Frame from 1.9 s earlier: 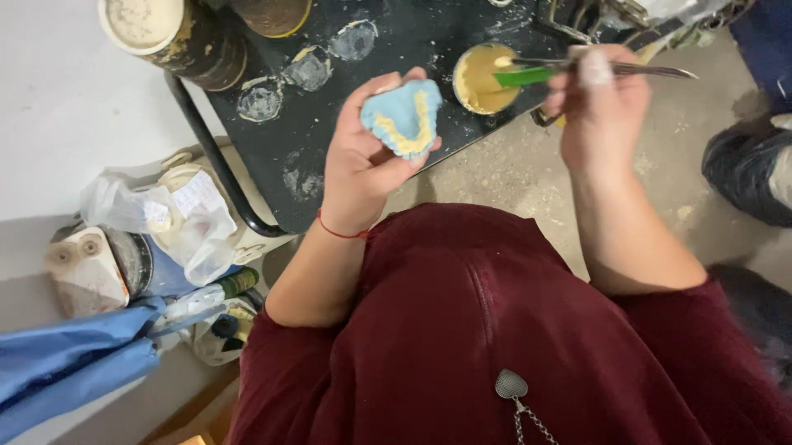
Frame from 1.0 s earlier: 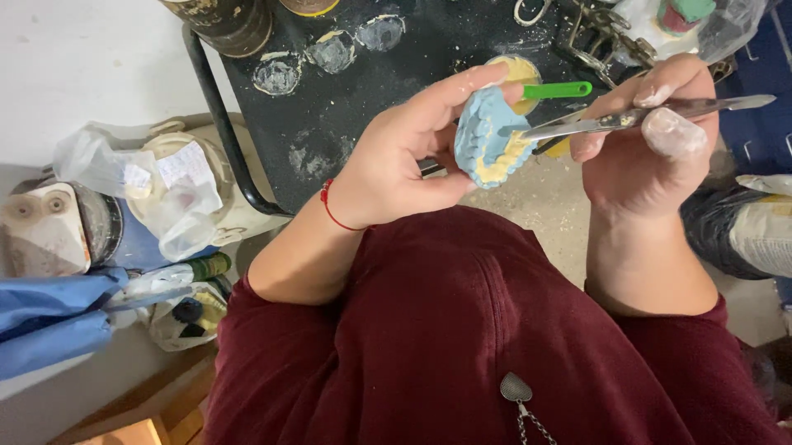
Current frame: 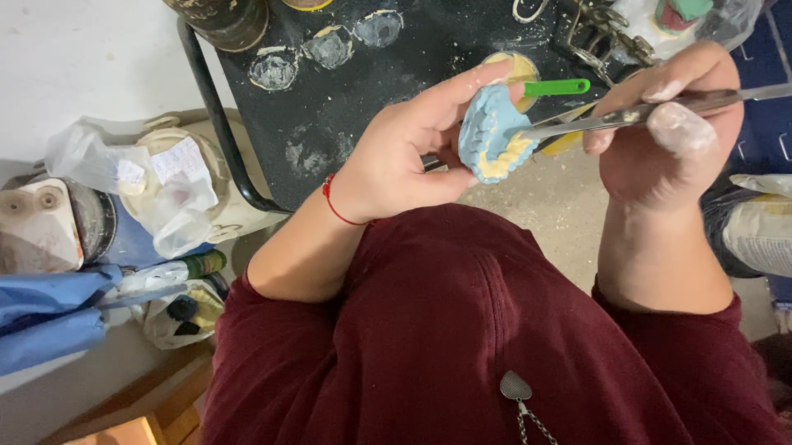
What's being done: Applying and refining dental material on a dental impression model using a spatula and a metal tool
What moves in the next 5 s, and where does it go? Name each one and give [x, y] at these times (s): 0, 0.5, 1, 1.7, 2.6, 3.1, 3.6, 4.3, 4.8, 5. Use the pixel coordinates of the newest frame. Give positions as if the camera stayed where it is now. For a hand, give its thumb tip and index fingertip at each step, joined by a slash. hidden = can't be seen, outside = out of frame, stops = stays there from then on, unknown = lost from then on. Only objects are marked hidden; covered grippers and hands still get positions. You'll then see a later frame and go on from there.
blue dental impression mold: [497, 133] [498, 137] [495, 134] [493, 131] [450, 124] [462, 125] [482, 122] [479, 113] [477, 114] [471, 113]
double-ended metal wax knife: [653, 111] [662, 107] [672, 121] [661, 162] [551, 109] [551, 115] [636, 153] [610, 169] [609, 181] [592, 190]
left hand: [476, 173]/[508, 71] [478, 177]/[508, 77] [479, 176]/[505, 73] [476, 172]/[505, 70] [448, 165]/[438, 78] [457, 167]/[450, 77] [470, 161]/[474, 67] [471, 149]/[481, 63] [470, 152]/[473, 67] [472, 147]/[469, 69]
right hand: [653, 108]/[657, 98] [666, 106]/[668, 90] [673, 119]/[672, 106] [660, 167]/[664, 146] [538, 101]/[532, 102] [540, 105]/[535, 109] [628, 159]/[623, 139] [598, 172]/[600, 154] [597, 203]/[592, 164] [587, 199]/[576, 175]

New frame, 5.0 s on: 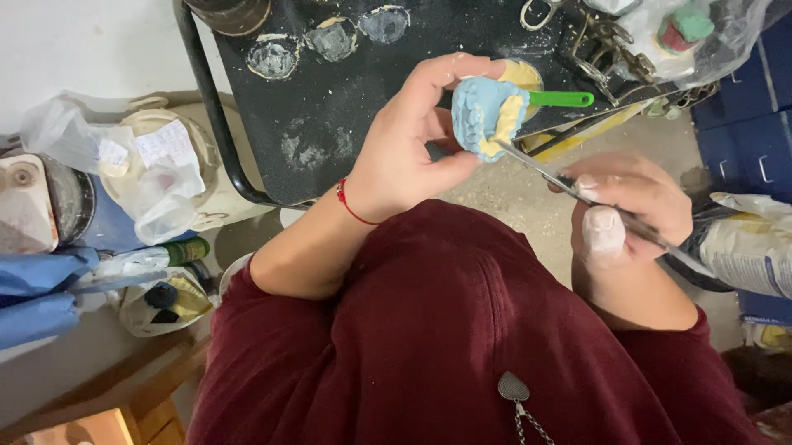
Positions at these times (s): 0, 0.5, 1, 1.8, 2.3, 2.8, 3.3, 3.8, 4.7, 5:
blue dental impression mold: [488, 117] [481, 119] [450, 109] [456, 113] [463, 101] [481, 109] [480, 109] [481, 108] [378, 112] [444, 108]
double-ended metal wax knife: [601, 204] [611, 199] [564, 118] [557, 121] [641, 112] [625, 173] [621, 183] [627, 185] [639, 119] [641, 107]
left hand: [484, 153]/[491, 72] [494, 153]/[473, 80] [469, 149]/[437, 78] [468, 149]/[442, 82] [473, 139]/[447, 73] [476, 141]/[462, 89] [477, 141]/[464, 91] [474, 147]/[464, 92] [394, 147]/[363, 101] [462, 148]/[428, 91]
right hand: [596, 212]/[586, 187] [599, 267]/[612, 191] [554, 107]/[550, 115] [559, 108]/[550, 120] [662, 110]/[633, 103] [624, 173]/[605, 157] [608, 188]/[596, 162] [617, 193]/[602, 164] [774, 115]/outside [634, 124]/[649, 114]

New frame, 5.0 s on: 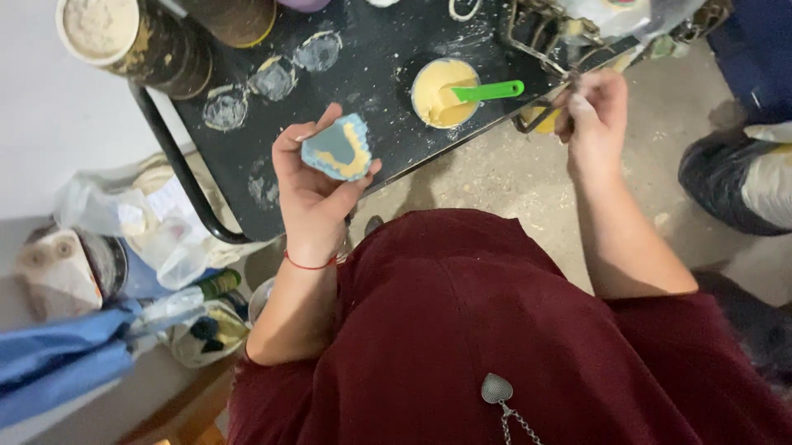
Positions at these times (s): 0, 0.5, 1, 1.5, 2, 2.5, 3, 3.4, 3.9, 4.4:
blue dental impression mold: [338, 148] [389, 148] [437, 139] [474, 155] [406, 138] [387, 127] [394, 130] [398, 134] [411, 138] [412, 145]
double-ended metal wax knife: [575, 84] [501, 125] [536, 127] [688, 99] [754, 43] [539, 124] [517, 88] [519, 90] [518, 100] [524, 111]
left hand: [371, 179]/[315, 138] [418, 176]/[371, 138] [457, 170]/[414, 122] [485, 174]/[450, 135] [417, 173]/[373, 108] [380, 169]/[359, 66] [393, 169]/[354, 80] [395, 172]/[357, 84] [389, 185]/[405, 73] [398, 190]/[405, 82]
right hand: [574, 102]/[585, 90] [511, 133]/[498, 121] [544, 137]/[541, 125] [680, 111]/[706, 98] [743, 119]/[747, 15] [536, 131]/[541, 112] [506, 95]/[519, 76] [507, 100]/[518, 78] [503, 109]/[516, 88] [505, 120]/[521, 95]

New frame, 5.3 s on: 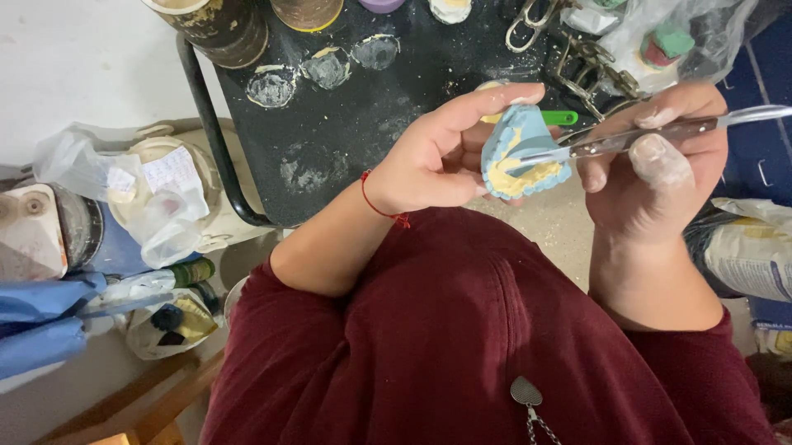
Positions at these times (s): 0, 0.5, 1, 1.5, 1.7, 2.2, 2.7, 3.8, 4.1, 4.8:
blue dental impression mold: [522, 152] [518, 168] [515, 171] [516, 167] [516, 167] [515, 177] [514, 183] [514, 192] [515, 193] [519, 187]
double-ended metal wax knife: [650, 136] [638, 138] [641, 123] [650, 113] [653, 112] [654, 105] [663, 130] [642, 144] [621, 144] [626, 141]
left hand: [485, 192]/[531, 97] [484, 206]/[534, 109] [486, 202]/[532, 115] [471, 201]/[536, 110] [469, 200]/[537, 113] [480, 209]/[538, 124] [481, 215]/[540, 129] [478, 220]/[524, 138] [485, 221]/[535, 141] [486, 215]/[534, 139]
right hand: [645, 137]/[651, 121] [626, 146]/[639, 127] [633, 132]/[643, 112] [637, 122]/[650, 101] [642, 119]/[651, 98] [650, 113]/[658, 94] [650, 144]/[668, 117] [643, 147]/[643, 130] [622, 149]/[626, 132] [620, 150]/[625, 133]

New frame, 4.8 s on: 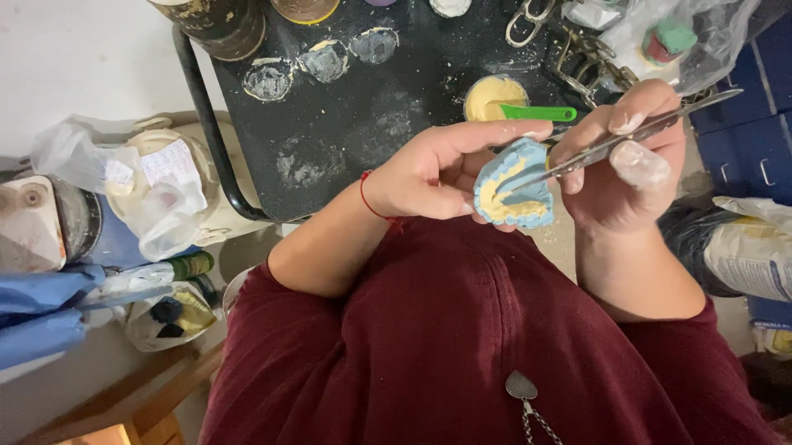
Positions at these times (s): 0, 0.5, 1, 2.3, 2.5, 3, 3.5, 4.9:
double-ended metal wax knife: [621, 140] [637, 141] [646, 151] [652, 142] [663, 140] [679, 143] [664, 168] [644, 167]
right hand: [615, 149]/[621, 131] [637, 145]/[647, 128] [633, 155]/[649, 140] [645, 148]/[660, 129] [657, 145]/[674, 124] [678, 149]/[692, 132] [671, 168]/[665, 154] [630, 171]/[628, 159]

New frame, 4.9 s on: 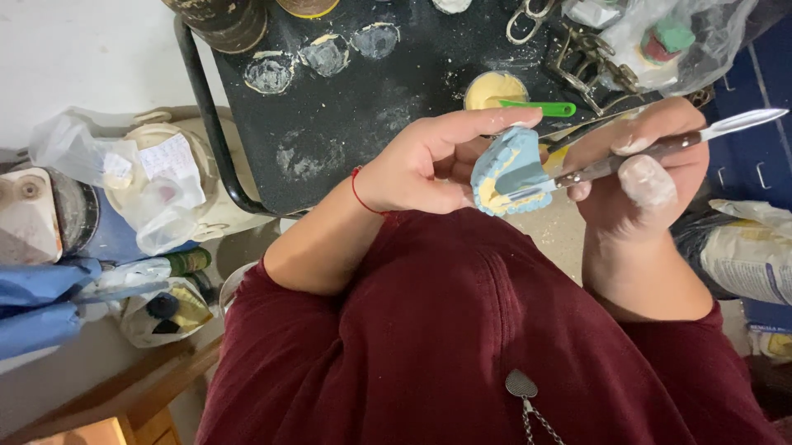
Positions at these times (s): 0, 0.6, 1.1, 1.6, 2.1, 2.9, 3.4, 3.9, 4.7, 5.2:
double-ended metal wax knife: [643, 155] [643, 159] [645, 162] [645, 166] [642, 141] [636, 143] [645, 144] [658, 139] [680, 138] [686, 145]
right hand: [630, 158]/[628, 148] [631, 165]/[632, 149] [628, 169]/[635, 153] [633, 171]/[642, 155] [639, 141]/[638, 133] [633, 145]/[634, 135] [646, 141]/[644, 134] [660, 130]/[665, 123] [695, 124]/[692, 119] [699, 131]/[697, 128]

